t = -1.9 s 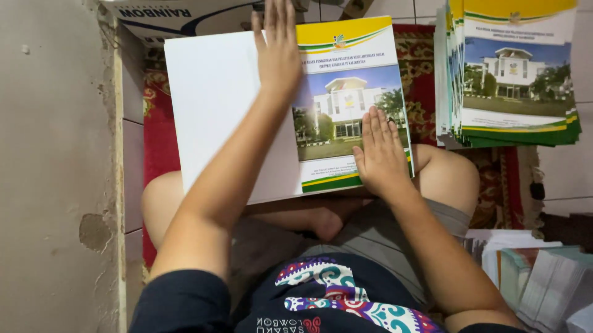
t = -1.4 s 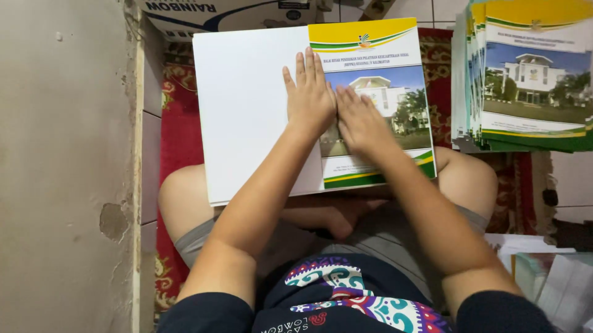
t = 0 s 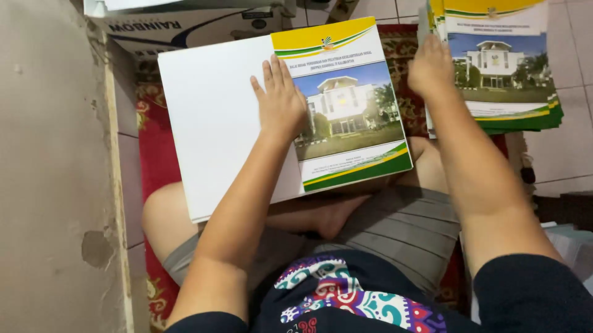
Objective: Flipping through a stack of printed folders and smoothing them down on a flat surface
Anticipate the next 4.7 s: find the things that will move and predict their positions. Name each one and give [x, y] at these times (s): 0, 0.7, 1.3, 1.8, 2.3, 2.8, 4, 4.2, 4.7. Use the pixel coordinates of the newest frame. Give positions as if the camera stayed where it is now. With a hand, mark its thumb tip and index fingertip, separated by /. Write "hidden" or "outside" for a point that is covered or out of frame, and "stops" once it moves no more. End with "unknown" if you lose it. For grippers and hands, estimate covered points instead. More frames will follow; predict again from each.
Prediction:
left hand: [297, 88]/[280, 61] [297, 89]/[281, 62] [299, 90]/[282, 62] [298, 91]/[283, 60] [350, 80]/[347, 55] [317, 100]/[305, 72] [303, 153]/[291, 118] stops
right hand: [415, 62]/[424, 38] outside [313, 125]/[303, 96] [373, 33]/[396, 10] [372, 67]/[391, 50] [370, 63]/[387, 45] [390, 146]/[403, 127] [393, 147]/[405, 127] [411, 147]/[409, 127]

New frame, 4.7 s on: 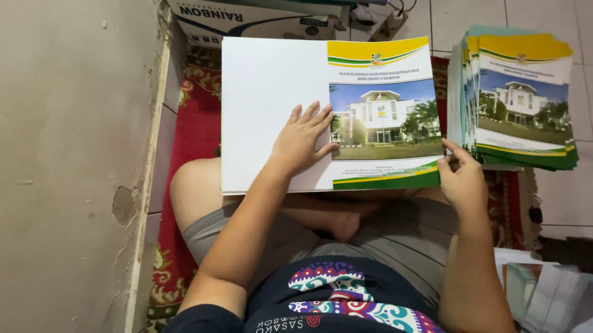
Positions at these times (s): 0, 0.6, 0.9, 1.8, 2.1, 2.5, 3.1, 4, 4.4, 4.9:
yellow and green printed folder with white inside: [385, 113] [382, 114] [384, 112] [334, 116] [334, 115] [329, 115] stops
left hand: [338, 146]/[333, 113] [337, 146]/[334, 114] [337, 146]/[334, 115] [162, 107]/[185, 82] [325, 109]/[319, 82] [315, 97]/[311, 73] [283, 82]/[275, 60] [288, 111]/[298, 86] [301, 84]/[298, 55] [286, 72]/[283, 35]
right hand: [442, 160]/[441, 142] [439, 161]/[440, 146] [465, 150]/[445, 138] [326, 155]/[331, 130] [329, 154]/[332, 130] [323, 146]/[328, 117] [330, 97]/[332, 70] stops

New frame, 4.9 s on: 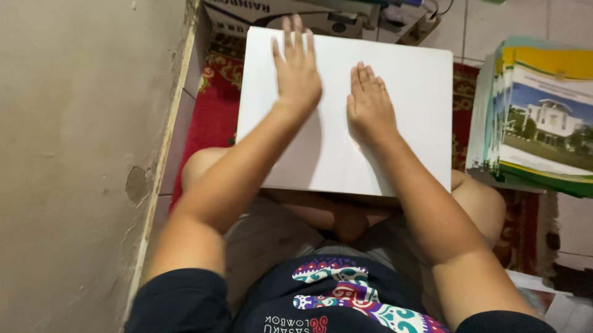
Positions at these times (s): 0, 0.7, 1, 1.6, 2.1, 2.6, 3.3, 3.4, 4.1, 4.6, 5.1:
left hand: [308, 67]/[309, 29] [320, 72]/[311, 45] [320, 70]/[312, 43] [317, 72]/[310, 45] [312, 73]/[309, 45] [366, 168]/[370, 139] [369, 70]/[364, 46] [369, 93]/[367, 68] [368, 82]/[368, 59] [373, 73]/[371, 47] [369, 75]/[367, 50]
right hand: [350, 98]/[355, 69] [343, 77]/[351, 48] [334, 167]/[346, 137] [374, 51]/[400, 21] [405, 126]/[429, 102] [401, 125]/[426, 103] [403, 126]/[427, 104] [403, 126]/[427, 103] [403, 127]/[430, 102] [377, 153]/[393, 121] [498, 168]/[516, 160]

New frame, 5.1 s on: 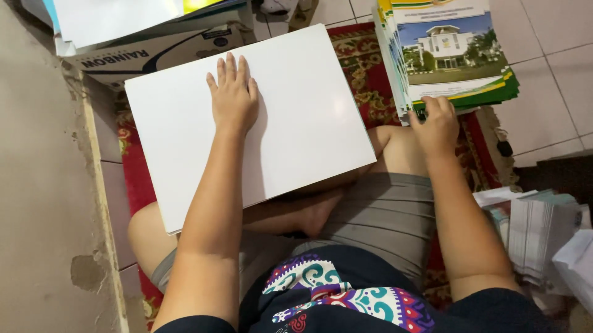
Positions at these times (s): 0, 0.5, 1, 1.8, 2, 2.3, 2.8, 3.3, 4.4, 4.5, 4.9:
yellow and green printed folder with white inside: [447, 42] [447, 43] [322, 116] [296, 156] [299, 156] [303, 125] [300, 108] stops
left hand: [252, 80]/[242, 57] [251, 79]/[241, 57] [247, 84]/[239, 60] [211, 97]/[215, 79] [232, 114]/[233, 96] [236, 113]/[236, 96] [249, 125]/[238, 94] [251, 124]/[237, 90] [271, 130]/[265, 103] [302, 144]/[297, 117] [237, 46]/[219, 25]
right hand: [412, 112]/[423, 99] [425, 103]/[424, 110] [326, 191]/[328, 140] [366, 165]/[361, 177] [348, 199]/[347, 194] [367, 147]/[363, 136] [369, 124]/[362, 112] [319, 127]/[315, 118] [309, 134]/[307, 106] stops

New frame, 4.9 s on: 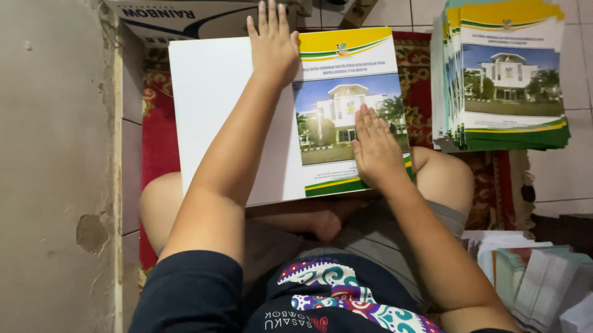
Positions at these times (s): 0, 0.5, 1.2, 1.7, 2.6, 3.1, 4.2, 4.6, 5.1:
left hand: [296, 31]/[281, 4] [306, 94]/[294, 64] [308, 95]/[293, 64] [305, 95]/[292, 65] [303, 94]/[291, 64] [340, 114]/[342, 85] [319, 120]/[307, 93] stops
right hand: [354, 142]/[358, 111] [325, 153]/[321, 120] [330, 101]/[337, 68] [384, 14]/outside [391, 126]/[410, 113] [358, 140]/[376, 111] [357, 141]/[377, 112] [324, 66]/[336, 35] [404, 150]/[407, 137]

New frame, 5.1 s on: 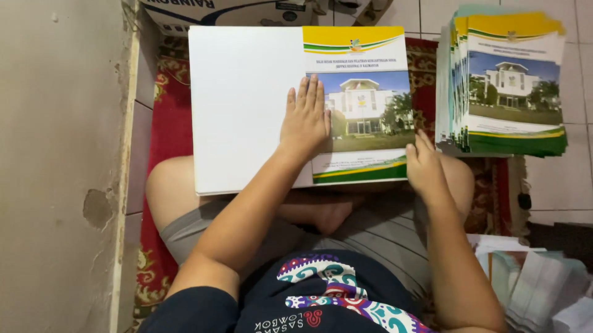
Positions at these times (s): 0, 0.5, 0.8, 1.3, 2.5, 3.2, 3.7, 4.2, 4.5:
yellow and green printed folder with white inside: [359, 104] [357, 99] [335, 92] [307, 106] stops
left hand: [329, 112]/[320, 85] [328, 111]/[320, 85] [326, 105]/[318, 85] [167, 88]/[156, 70] [298, 95]/[295, 65] [303, 87]/[295, 65] [307, 85]/[287, 59] [306, 83]/[290, 61] [305, 84]/[292, 64]
right hand: [409, 147]/[412, 134] [446, 137]/[406, 109] [324, 157]/[327, 121] [306, 154]/[303, 124] [308, 130]/[307, 100] [306, 142]/[304, 113] [290, 49]/[296, 21] [295, 127]/[300, 98] [291, 72]/[299, 42]

